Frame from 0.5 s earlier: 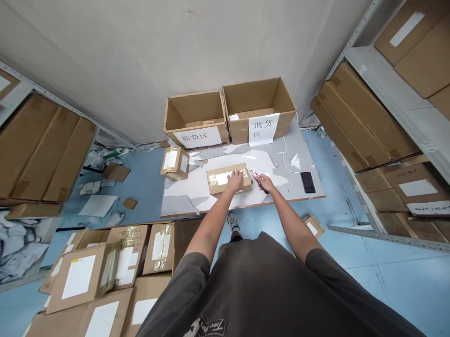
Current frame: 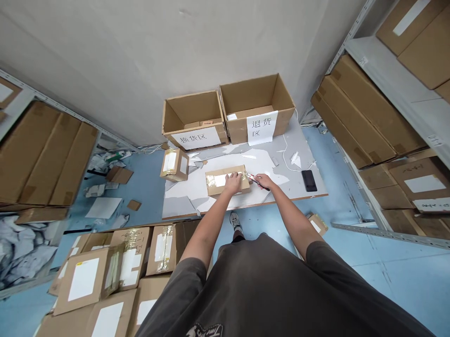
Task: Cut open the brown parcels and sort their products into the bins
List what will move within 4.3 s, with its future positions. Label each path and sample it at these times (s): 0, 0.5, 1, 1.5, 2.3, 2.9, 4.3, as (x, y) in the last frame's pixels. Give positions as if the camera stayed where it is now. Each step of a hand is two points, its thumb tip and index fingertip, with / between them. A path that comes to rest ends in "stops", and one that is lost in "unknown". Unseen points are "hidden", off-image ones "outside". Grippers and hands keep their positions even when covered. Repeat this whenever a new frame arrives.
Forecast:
red and black utility knife: (256, 180) (257, 182) (259, 185) (261, 182) (257, 178) (255, 177) (262, 173)
left hand: (240, 191)/(242, 176) (240, 192)/(242, 177) (240, 192)/(242, 178) (236, 179)/(238, 173) stops
right hand: (254, 177)/(254, 181) (253, 179)/(254, 183) (255, 182)/(258, 186) (258, 175)/(259, 180) (255, 176)/(256, 179) (254, 181)/(254, 177) (261, 173)/(262, 173)

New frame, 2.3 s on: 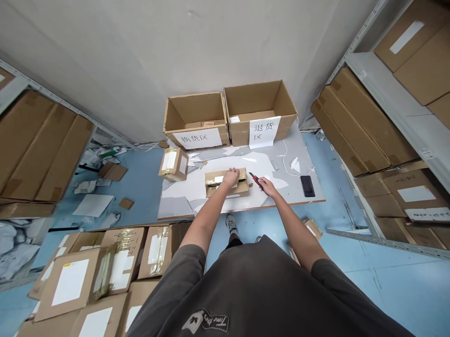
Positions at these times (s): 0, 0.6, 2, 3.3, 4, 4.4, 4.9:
long brown taped parcel: (226, 183) (226, 183) (227, 183) (233, 179) stops
red and black utility knife: (258, 182) (256, 181) (263, 176) (268, 168) (286, 188) stops
left hand: (235, 180)/(238, 172) (236, 180)/(239, 175) (236, 180)/(239, 174) (244, 176)/(246, 169) (243, 177)/(243, 170) (235, 186)/(233, 181) (230, 192)/(229, 185)
right hand: (256, 179)/(257, 182) (255, 185)/(254, 180) (262, 176)/(263, 176) (266, 174)/(266, 167) (284, 192)/(285, 183) (278, 186)/(278, 179) (245, 188)/(244, 180)

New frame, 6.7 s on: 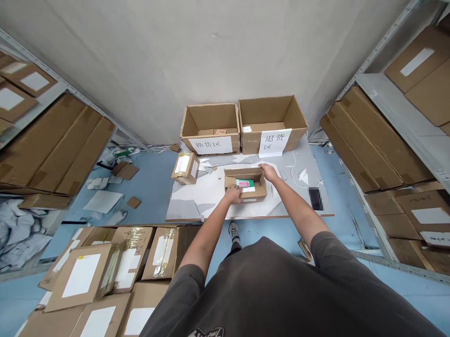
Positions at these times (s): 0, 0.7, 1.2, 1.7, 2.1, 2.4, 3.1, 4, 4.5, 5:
left hand: (242, 201)/(242, 190) (241, 199)/(244, 193) (240, 207)/(244, 197) (241, 203)/(245, 199) (245, 198)/(243, 196) (242, 193)/(242, 186) (232, 200)/(235, 176) (234, 183)/(235, 175) (236, 190)/(231, 177) (242, 193)/(232, 175)

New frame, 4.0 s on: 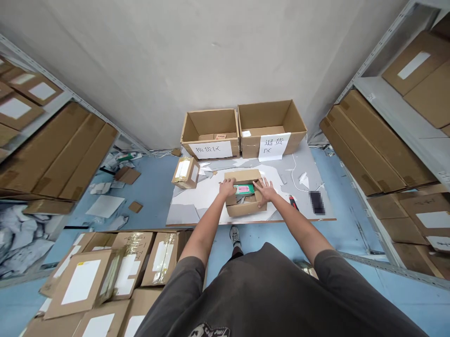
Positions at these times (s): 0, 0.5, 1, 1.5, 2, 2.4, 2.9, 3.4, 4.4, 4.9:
long brown taped parcel: (245, 193) (244, 191) (244, 192) (244, 190) (247, 191) (247, 192) (245, 193) (230, 189) (213, 191) (213, 188)
green and pink product box: (245, 190) (245, 190) (245, 190) (245, 190) (245, 190) (245, 190) (245, 190) (245, 190) (245, 190) (227, 191)
left hand: (234, 188)/(234, 179) (236, 194)/(231, 182) (242, 198)/(232, 180) (226, 198)/(231, 183) (233, 209)/(230, 185) (233, 211)/(231, 184) (230, 210)/(231, 183) (216, 207)/(212, 181) (223, 204)/(201, 203) (215, 204)/(202, 200)
right hand: (257, 209)/(253, 182) (260, 209)/(253, 181) (256, 209)/(252, 182) (248, 199)/(252, 179) (256, 191)/(254, 175) (272, 188)/(272, 176) unknown

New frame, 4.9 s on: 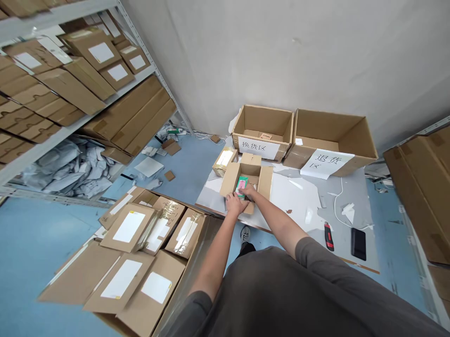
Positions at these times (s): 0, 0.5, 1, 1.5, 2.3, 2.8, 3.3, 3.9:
green and pink product box: (259, 191) (243, 186) (248, 178) (279, 168) (297, 186) (291, 195) (283, 199) (288, 193)
left hand: (247, 200)/(235, 192) (247, 201)/(236, 192) (248, 197)/(235, 185) (276, 187)/(270, 168) (297, 206)/(291, 184) (295, 212)/(288, 191) unknown

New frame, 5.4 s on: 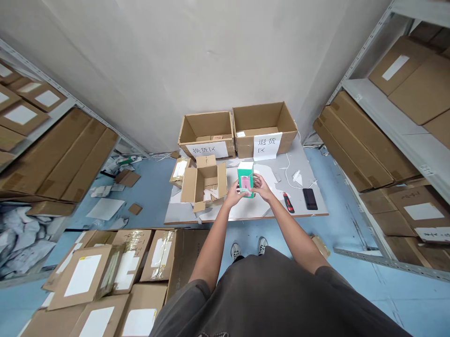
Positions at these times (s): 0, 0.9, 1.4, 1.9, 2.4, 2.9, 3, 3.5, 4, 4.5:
green and pink product box: (245, 180) (248, 186) (246, 179) (246, 186) (247, 189) (248, 190) (249, 191) (249, 191) (248, 191) (251, 188)
left hand: (249, 193)/(244, 179) (248, 189)/(241, 176) (248, 183)/(235, 170) (247, 190)/(243, 176) (242, 188)/(244, 181) (246, 194)/(248, 189) (246, 195)/(247, 190) (249, 195)/(248, 189) (244, 185)/(248, 183) (249, 196)/(251, 188)
right hand: (249, 190)/(251, 173) (249, 196)/(253, 183) (246, 189)/(252, 178) (247, 193)/(248, 181) (248, 195)/(249, 185) (248, 198)/(250, 188) (249, 199)/(249, 188) (249, 198)/(250, 188) (249, 200)/(250, 188) (251, 191)/(254, 183)

